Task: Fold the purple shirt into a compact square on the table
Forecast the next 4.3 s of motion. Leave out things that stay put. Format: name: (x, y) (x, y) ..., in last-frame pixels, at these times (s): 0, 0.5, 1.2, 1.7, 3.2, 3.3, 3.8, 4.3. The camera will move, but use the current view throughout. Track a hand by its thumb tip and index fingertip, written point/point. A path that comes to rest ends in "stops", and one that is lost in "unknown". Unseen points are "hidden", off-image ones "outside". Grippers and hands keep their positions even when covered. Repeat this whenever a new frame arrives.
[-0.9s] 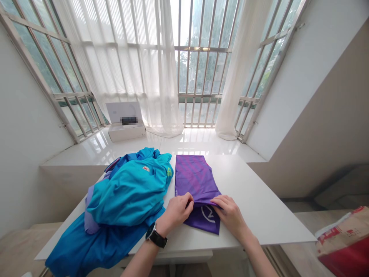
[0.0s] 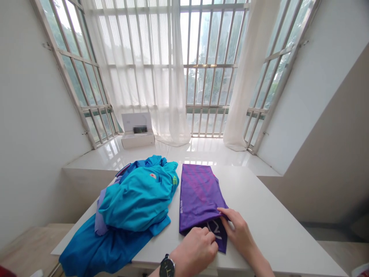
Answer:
purple patterned shirt: (201, 199) (201, 194) (199, 192) (198, 190) (200, 191) stops
left hand: (214, 250)/(212, 252) (215, 233)/(216, 232) (209, 217)/(212, 219) (208, 213)/(212, 214) (209, 225)/(213, 221) (209, 226)/(211, 222) (208, 228)/(210, 226) (212, 238)/(209, 227)
right hand: (223, 216)/(218, 210) (226, 218)/(219, 217) (212, 223)/(213, 217) (213, 218)/(213, 221) (224, 223)/(216, 218) (223, 223)/(216, 219) (225, 230)/(217, 227) (223, 231)/(217, 228)

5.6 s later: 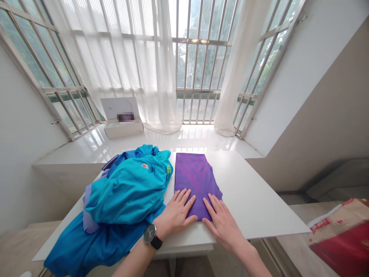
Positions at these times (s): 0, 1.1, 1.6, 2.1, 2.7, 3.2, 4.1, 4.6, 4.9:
purple patterned shirt: (195, 182) (200, 202) (198, 191) (198, 189) (197, 190) (198, 189) (206, 190) (200, 176) (193, 175)
left hand: (197, 218)/(196, 197) (176, 255)/(192, 233) (181, 206)/(181, 215) (181, 200)/(177, 208) (178, 199)/(175, 207) (182, 205)/(185, 203) (207, 224)/(211, 204) (191, 186)/(184, 186) (201, 205)/(197, 200)
right hand: (203, 218)/(202, 199) (227, 245)/(216, 230) (219, 211)/(216, 214) (216, 201)/(222, 212) (217, 202)/(223, 211) (225, 201)/(226, 201) (225, 199)/(226, 196) (212, 195)/(214, 186) (204, 169)/(205, 167)

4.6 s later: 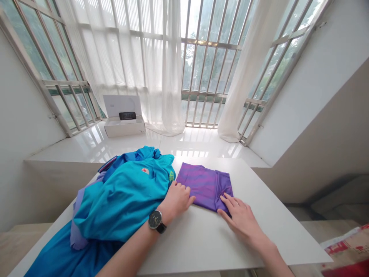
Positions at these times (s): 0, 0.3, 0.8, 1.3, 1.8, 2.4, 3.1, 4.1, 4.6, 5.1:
purple patterned shirt: (205, 185) (198, 183) (201, 190) (198, 186) (198, 180) (197, 177) (198, 177) (200, 181) stops
left hand: (195, 196)/(187, 196) (207, 221)/(202, 214) (200, 223)/(204, 206) (195, 210)/(195, 204) (193, 197)/(194, 198) (195, 195)/(196, 188) (191, 192)/(193, 189) (188, 186)/(187, 184) (184, 182)/(185, 180) (187, 189)/(185, 180)
right hand: (218, 208)/(220, 197) (210, 177)/(209, 174) (217, 177)/(216, 178) (212, 177)/(211, 174) (202, 194)/(198, 195) (205, 196)/(201, 199) (217, 187)/(215, 191) (216, 187)/(218, 191) (219, 187)/(222, 192) (217, 190)/(222, 195)

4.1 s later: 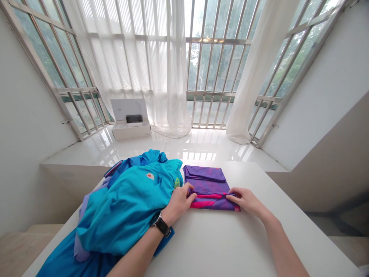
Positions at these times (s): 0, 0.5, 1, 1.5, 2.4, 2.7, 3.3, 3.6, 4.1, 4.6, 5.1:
left hand: (195, 193)/(194, 190) (191, 189)/(192, 186) (195, 196)/(192, 186) (194, 194)/(193, 187) (189, 190)/(192, 184) (188, 189)/(191, 188) (189, 190)/(194, 187) (189, 189)/(193, 186) (189, 188)/(192, 186) (203, 198)/(205, 193) (203, 199)/(202, 192)
right hand: (226, 195)/(229, 200) (230, 195)/(233, 201) (228, 198)/(233, 204) (227, 193)/(232, 198) (227, 192)/(234, 199) (227, 190)/(236, 200) (225, 192)/(234, 199) (226, 191)/(232, 197) (225, 191)/(231, 197) (225, 191)/(223, 193) (223, 194)/(222, 195)

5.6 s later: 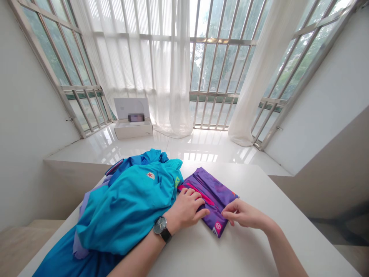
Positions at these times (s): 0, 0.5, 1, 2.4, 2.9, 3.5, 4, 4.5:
purple patterned shirt: (209, 197) (209, 198) (218, 202) (212, 202) (212, 202) (212, 202) stops
left hand: (210, 212)/(206, 206) (209, 219)/(210, 204) (226, 248)/(222, 214) (202, 209)/(200, 190) (198, 206)/(192, 203) (199, 206)/(197, 203) (198, 205)/(196, 203) (197, 205)/(200, 202)
right hand: (222, 214)/(229, 225) (220, 194)/(221, 199) (225, 197)/(233, 207) (211, 205)/(215, 186) (210, 208)/(209, 202) (209, 209)/(214, 208) (217, 208)/(222, 209) (218, 206)/(220, 209)

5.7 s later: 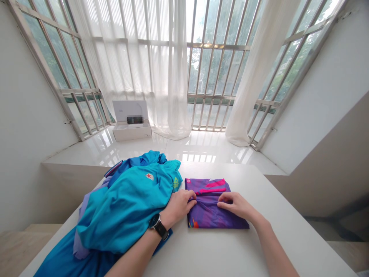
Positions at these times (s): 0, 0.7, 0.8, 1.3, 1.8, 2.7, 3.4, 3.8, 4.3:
right hand: (218, 203)/(219, 206) (226, 199)/(226, 202) (226, 201)/(226, 203) (225, 204)/(228, 207) (224, 200)/(228, 203) (225, 193)/(225, 196) (227, 192)/(227, 196) (228, 194)/(228, 197) (228, 195)/(228, 200)

